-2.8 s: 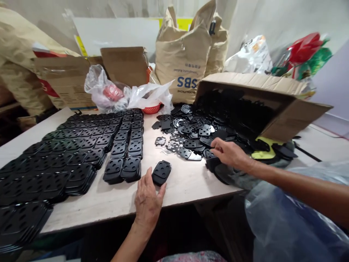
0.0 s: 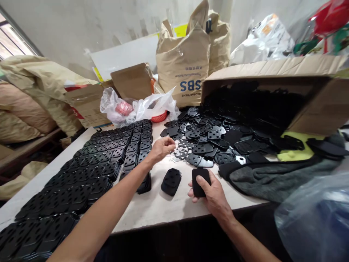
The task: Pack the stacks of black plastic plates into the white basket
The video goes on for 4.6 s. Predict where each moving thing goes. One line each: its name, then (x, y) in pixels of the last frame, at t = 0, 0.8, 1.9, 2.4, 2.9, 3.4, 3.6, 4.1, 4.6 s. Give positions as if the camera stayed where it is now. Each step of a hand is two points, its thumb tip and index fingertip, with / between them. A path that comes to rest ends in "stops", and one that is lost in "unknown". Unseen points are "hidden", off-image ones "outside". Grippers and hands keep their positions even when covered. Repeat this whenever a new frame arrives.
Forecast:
solid black plastic plate: (201, 182) (199, 186) (197, 189) (196, 192) (201, 207) (200, 206) (200, 190) (208, 180) (205, 180)
perforated black plastic plate: (193, 159) (193, 159) (193, 159) (193, 159) (193, 159) (193, 159) (193, 159) (199, 161) (200, 164)
left hand: (175, 148)/(175, 148) (189, 173)/(194, 175) (186, 177)/(192, 179) (186, 178)/(191, 181) (192, 197)/(196, 186) (187, 189)/(193, 191) (188, 168)/(193, 169) (193, 163)/(197, 161) (184, 156)/(194, 152)
right hand: (196, 174)/(197, 175) (195, 178)/(193, 179) (193, 180)/(191, 183) (192, 183)/(190, 185) (196, 197)/(189, 202) (194, 197)/(189, 201) (198, 181)/(195, 184) (207, 171)/(204, 175) (211, 167)/(199, 173)

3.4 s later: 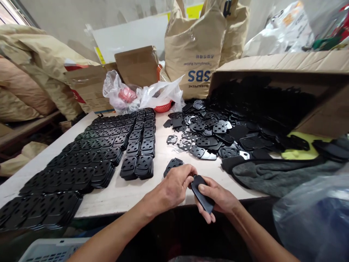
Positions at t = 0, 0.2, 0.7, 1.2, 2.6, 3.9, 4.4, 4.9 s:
solid black plastic plate: (203, 194) (204, 179) (212, 170) (209, 171) (194, 185) (202, 173) (200, 175) (200, 175)
perforated black plastic plate: (198, 151) (198, 151) (202, 153) (205, 156) (194, 185) (202, 173) (200, 175) (200, 175)
left hand: (192, 178)/(197, 180) (192, 158)/(198, 160) (195, 154)/(200, 153) (189, 146)/(199, 143) (189, 177)/(192, 170) (170, 148)/(173, 148) (197, 157)/(193, 159) unknown
right hand: (198, 186)/(191, 189) (203, 170)/(198, 174) (213, 162)/(207, 166) (217, 159)/(202, 164) (195, 175)/(187, 176) (204, 164)/(197, 166) (203, 166)/(193, 166) (203, 166)/(193, 167)

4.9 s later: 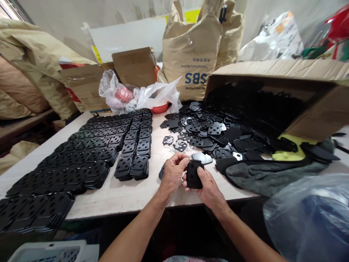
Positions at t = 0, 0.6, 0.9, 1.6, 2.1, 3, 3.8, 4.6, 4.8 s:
solid black plastic plate: (194, 175) (191, 180) (188, 183) (141, 210) (136, 216) (146, 209) (161, 207) (159, 201) (160, 204)
perforated black plastic plate: (194, 175) (192, 180) (190, 183) (148, 207) (144, 211) (150, 206) (163, 205) (161, 200) (162, 203)
right hand: (197, 167)/(188, 167) (193, 174)/(188, 173) (191, 176)/(184, 175) (185, 153)/(184, 153) (185, 153)/(182, 154) (183, 149)/(184, 145) (174, 185)/(177, 187) (173, 189)/(177, 192) (174, 196)/(180, 196)

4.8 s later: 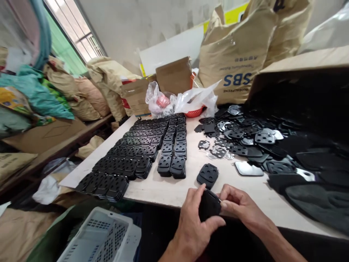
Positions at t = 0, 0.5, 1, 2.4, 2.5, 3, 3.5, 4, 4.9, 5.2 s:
solid black plastic plate: (209, 205) (207, 206) (206, 207) (212, 170) (213, 170) (210, 174) stops
perforated black plastic plate: (209, 205) (207, 206) (206, 207) (211, 170) (212, 170) (209, 173) stops
solid black plastic plate: (249, 169) (249, 169) (249, 169) (249, 169) (249, 169) (252, 169) (255, 170) (263, 176) (256, 181) (252, 184)
left hand: (216, 215)/(207, 185) (216, 217)/(206, 185) (218, 217)/(204, 187) (215, 176)/(206, 158) (213, 176)/(206, 158) (248, 174)/(241, 163) (246, 171)/(249, 164) (221, 152)/(223, 154) (229, 156)/(230, 157) (246, 169)/(247, 172)
right hand: (220, 203)/(224, 204) (217, 203)/(222, 206) (214, 203)/(222, 209) (225, 194)/(226, 204) (225, 194)/(226, 203) (227, 198)/(227, 208) (247, 189)/(237, 194) (262, 176)/(252, 173) (255, 176)/(249, 174) (251, 178)/(242, 177)

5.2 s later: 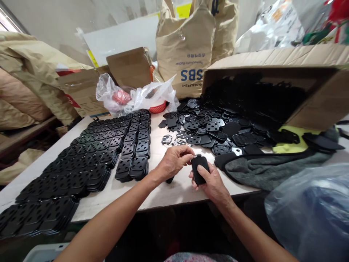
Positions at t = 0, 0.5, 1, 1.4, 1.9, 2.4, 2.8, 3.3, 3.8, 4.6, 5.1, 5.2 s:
solid black plastic plate: (200, 170) (199, 170) (198, 174) (198, 184) (199, 182) (207, 172) (207, 172) (211, 163) (195, 171) stops
perforated black plastic plate: hidden hidden hidden hidden hidden (197, 141) (195, 139) (197, 139) (194, 171) stops
left hand: (194, 158)/(195, 160) (192, 157)/(192, 159) (193, 158)/(196, 157) (193, 175)/(196, 169) (190, 168)/(195, 170) (193, 146)/(195, 142) (191, 145)/(193, 135) (195, 147)/(195, 137) (191, 165)/(189, 154) (190, 162)/(187, 160) (189, 163)/(190, 165) (190, 164)/(190, 167)
right hand: (197, 165)/(194, 164) (196, 166)/(193, 164) (196, 169)/(192, 169) (197, 181)/(189, 182) (197, 179)/(190, 180) (204, 168)/(198, 170) (204, 170)/(196, 172) (211, 158)/(202, 160) (195, 166)/(188, 166) (196, 163)/(187, 171) (197, 163)/(187, 173) (198, 164)/(188, 175)

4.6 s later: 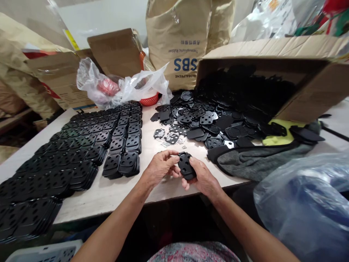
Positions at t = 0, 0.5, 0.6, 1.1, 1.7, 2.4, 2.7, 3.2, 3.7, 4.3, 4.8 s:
solid black plastic plate: (187, 167) (187, 167) (187, 168) (188, 168) (189, 167) (201, 162) (201, 159) (200, 159) (197, 161) (193, 163) (191, 165)
perforated black plastic plate: (186, 165) (187, 166) (187, 167) (188, 166) (189, 165) (201, 162) (201, 159) (200, 159) (197, 161) (193, 163) (191, 165)
left hand: (183, 157)/(180, 155) (182, 158)/(182, 160) (182, 159)/(183, 162) (183, 160)/(185, 162) (186, 160)/(185, 165) (178, 147)/(179, 150) (180, 145)/(182, 145) (182, 146)/(182, 146) (187, 149)/(188, 148) (183, 151)/(187, 153) (180, 153)/(186, 155)
right hand: (188, 157)/(179, 165) (190, 157)/(179, 168) (190, 158)/(180, 169) (190, 157)/(181, 165) (191, 157)/(182, 168) (205, 156)/(196, 159) (208, 153)/(199, 157) (206, 153)/(197, 157) (201, 155)/(193, 157) (195, 156)/(189, 159) (193, 159)/(187, 161)

